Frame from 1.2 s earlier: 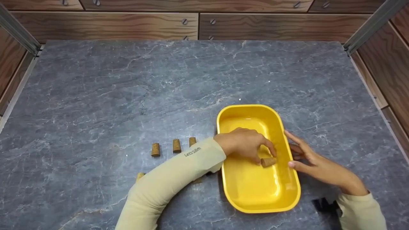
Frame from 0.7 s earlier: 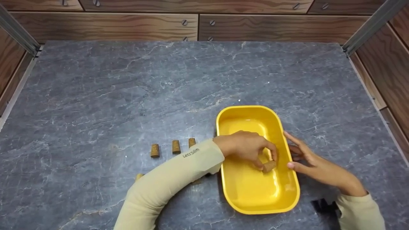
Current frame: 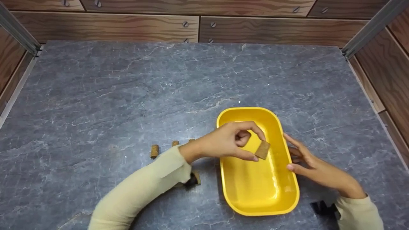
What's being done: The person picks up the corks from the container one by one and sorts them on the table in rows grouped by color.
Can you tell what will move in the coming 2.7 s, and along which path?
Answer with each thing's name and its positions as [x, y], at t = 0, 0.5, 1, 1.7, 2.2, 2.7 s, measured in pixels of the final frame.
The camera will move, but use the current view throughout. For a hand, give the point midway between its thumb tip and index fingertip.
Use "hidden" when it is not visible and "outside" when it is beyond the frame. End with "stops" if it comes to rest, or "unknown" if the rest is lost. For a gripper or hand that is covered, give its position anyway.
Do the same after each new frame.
brown cork: [263, 150] [228, 143] [175, 138] [135, 149] [140, 153] [141, 152]
left hand: [265, 152] [231, 147] [181, 142] [143, 153] [147, 157] [148, 156]

